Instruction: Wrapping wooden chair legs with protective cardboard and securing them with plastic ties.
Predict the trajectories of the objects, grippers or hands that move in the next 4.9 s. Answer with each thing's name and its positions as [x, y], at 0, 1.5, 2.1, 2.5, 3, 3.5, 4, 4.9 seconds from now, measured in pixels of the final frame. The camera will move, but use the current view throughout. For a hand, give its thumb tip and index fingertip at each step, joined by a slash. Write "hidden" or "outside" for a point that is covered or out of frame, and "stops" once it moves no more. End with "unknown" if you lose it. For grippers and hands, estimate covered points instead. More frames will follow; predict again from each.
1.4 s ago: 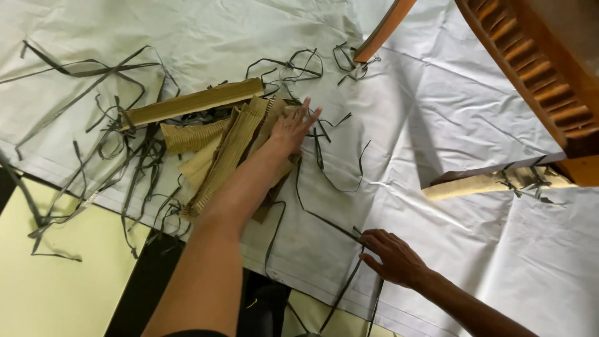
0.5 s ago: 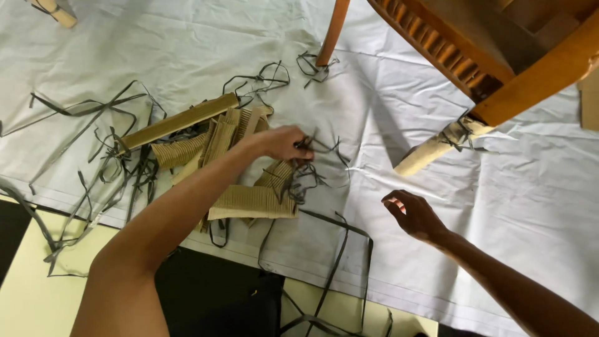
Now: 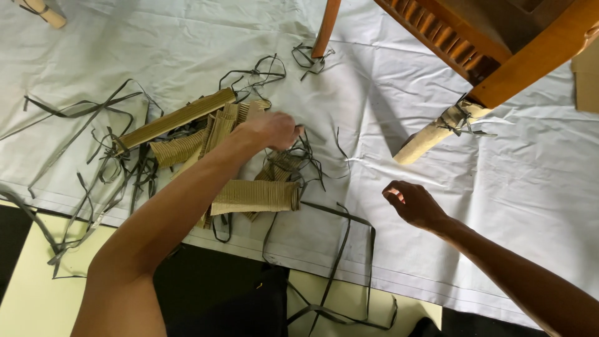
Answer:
dark plastic tie: [301, 139] [416, 136] [422, 148] [415, 161] [405, 151] [408, 151] [412, 148] [406, 137]
tangled bunch of dark plastic ties: [299, 159] [289, 153] stops
left hand: [302, 133]/[284, 135] [397, 129]/[401, 129] [402, 146]/[397, 154] [404, 147]/[399, 156] [407, 174]/[400, 175] [401, 148]/[409, 141] [410, 144]/[398, 161] [379, 115]/[382, 128]
right hand: [386, 194]/[386, 195] [433, 140]/[433, 142] [421, 170]/[422, 165] [418, 173]/[419, 160] [416, 152]/[415, 145] [413, 163]/[412, 153] [413, 158]/[419, 154] [423, 153]/[420, 153]

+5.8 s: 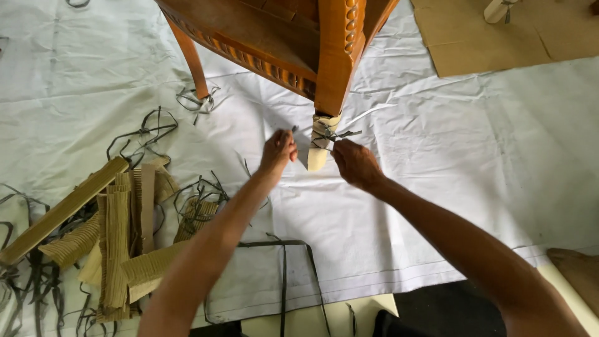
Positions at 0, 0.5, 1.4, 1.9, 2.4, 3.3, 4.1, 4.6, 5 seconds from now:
dark plastic tie: [320, 147] [315, 146] [321, 150] [326, 159] stops
left hand: [291, 131]/[292, 141] [299, 137]/[296, 145] [323, 149]/[318, 150] [323, 148]/[324, 150] [326, 153]/[326, 153] [325, 152]/[322, 152] [323, 154]/[319, 152] [319, 156]/[320, 153] [324, 155]/[322, 155]
right hand: [333, 153]/[336, 152] [329, 152]/[334, 152] [334, 148]/[332, 149] [325, 166]/[317, 171] [328, 167]/[321, 173] [332, 168]/[341, 159] [326, 164]/[335, 150] [335, 166]/[332, 159] [326, 155]/[330, 147]

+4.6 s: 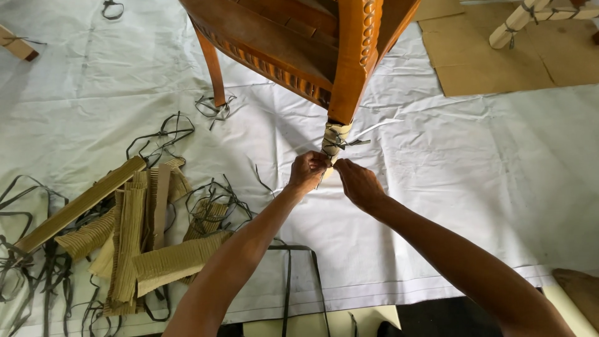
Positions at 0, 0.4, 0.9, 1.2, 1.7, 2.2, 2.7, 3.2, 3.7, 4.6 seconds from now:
dark plastic tie: hidden hidden hidden hidden hidden hidden hidden [204, 197] [213, 201] [280, 223]
left hand: [326, 164]/[327, 161] [331, 164]/[329, 164] [330, 162]/[330, 168] [327, 162]/[327, 167] [330, 164]/[327, 159] [321, 164]/[318, 163] [248, 182]/[244, 164] [202, 213]/[199, 208] [201, 207]/[207, 206] [266, 223]/[268, 223]
right hand: [341, 173]/[338, 167] [333, 162]/[337, 155] [333, 165]/[332, 157] [330, 172]/[330, 160] [331, 160]/[333, 163] [343, 155]/[343, 160] [390, 200]/[394, 194] [374, 204]/[380, 199] [314, 231]/[317, 227] [296, 224]/[299, 223]

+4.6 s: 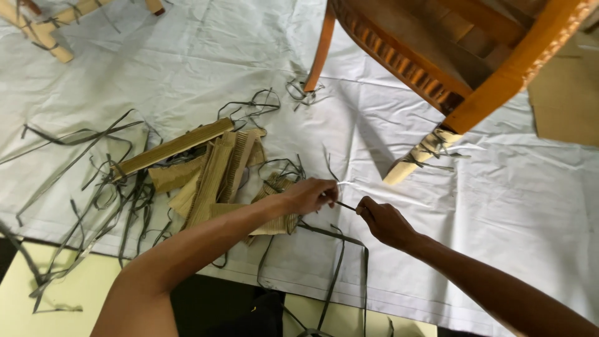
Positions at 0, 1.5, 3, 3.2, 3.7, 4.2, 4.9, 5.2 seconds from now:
dark plastic tie: [344, 205] [406, 176] [397, 164] [397, 164] [392, 170] [395, 168] [393, 175] [391, 178]
left hand: [332, 201]/[334, 202] [401, 174]/[421, 149] [385, 170]/[380, 171] [381, 173]/[378, 171] [370, 187]/[371, 187] [375, 187]/[373, 188] [395, 191]/[391, 193] [398, 194]/[391, 197]
right hand: [359, 210]/[361, 210] [400, 182]/[399, 175] [415, 182]/[413, 181] [414, 186]/[412, 184] [412, 196]/[412, 190] [403, 191]/[404, 185] [401, 188]/[399, 178] [401, 192]/[394, 176]

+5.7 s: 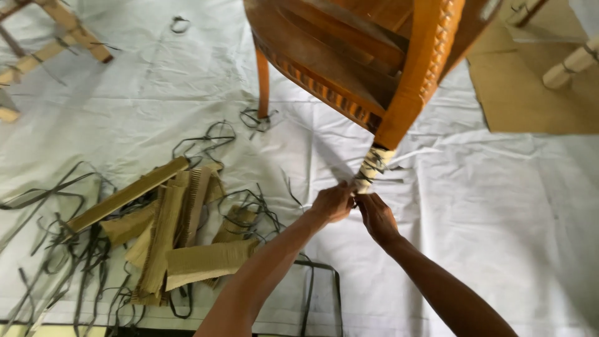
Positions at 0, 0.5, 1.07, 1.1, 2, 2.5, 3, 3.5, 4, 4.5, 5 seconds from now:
dark plastic tie: [355, 192] [355, 192] [360, 187] [360, 186] [368, 189] [363, 188] stops
left hand: [356, 203]/[361, 186] [356, 193]/[356, 198] [338, 181]/[344, 185] [337, 182]/[343, 185] [350, 180]/[356, 186] [348, 178]/[351, 184] [343, 173]/[347, 180] [348, 175]/[348, 179] [356, 181]/[352, 184] [357, 184]/[355, 188] [359, 184]/[357, 187]
right hand: [358, 204]/[357, 197] [358, 198]/[360, 195] [385, 188]/[378, 191] [387, 187]/[378, 190] [385, 197]/[374, 204] [390, 185]/[384, 192] [367, 193]/[372, 189] [370, 186]/[369, 190] [366, 188]/[364, 191] [356, 192]/[351, 193] [363, 188]/[359, 190]

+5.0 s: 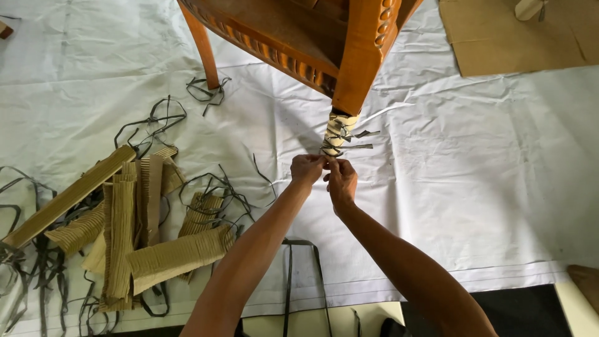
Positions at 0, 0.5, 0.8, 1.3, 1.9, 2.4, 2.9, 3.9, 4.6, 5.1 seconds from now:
long dark plastic tie: [269, 182] [269, 182] [269, 182] [269, 182] [269, 182] [263, 194] [229, 234] [386, 210] [421, 174] [421, 173]
left hand: [327, 156]/[326, 159] [326, 158]/[320, 159] [328, 160]/[325, 158] [297, 164]/[290, 161] [154, 228]/[150, 222] [158, 240]/[154, 231] [221, 247]/[213, 215] [220, 245]/[218, 249] [195, 244]/[192, 245] [185, 245]/[185, 246]
right hand: [331, 160]/[327, 163] [333, 156]/[330, 161] [334, 158]/[331, 164] [351, 169]/[356, 174] [350, 238]/[344, 223] [272, 216]/[265, 207] [243, 236]/[245, 231] [383, 210]/[388, 206] [417, 171]/[418, 177] [419, 176]/[421, 172]

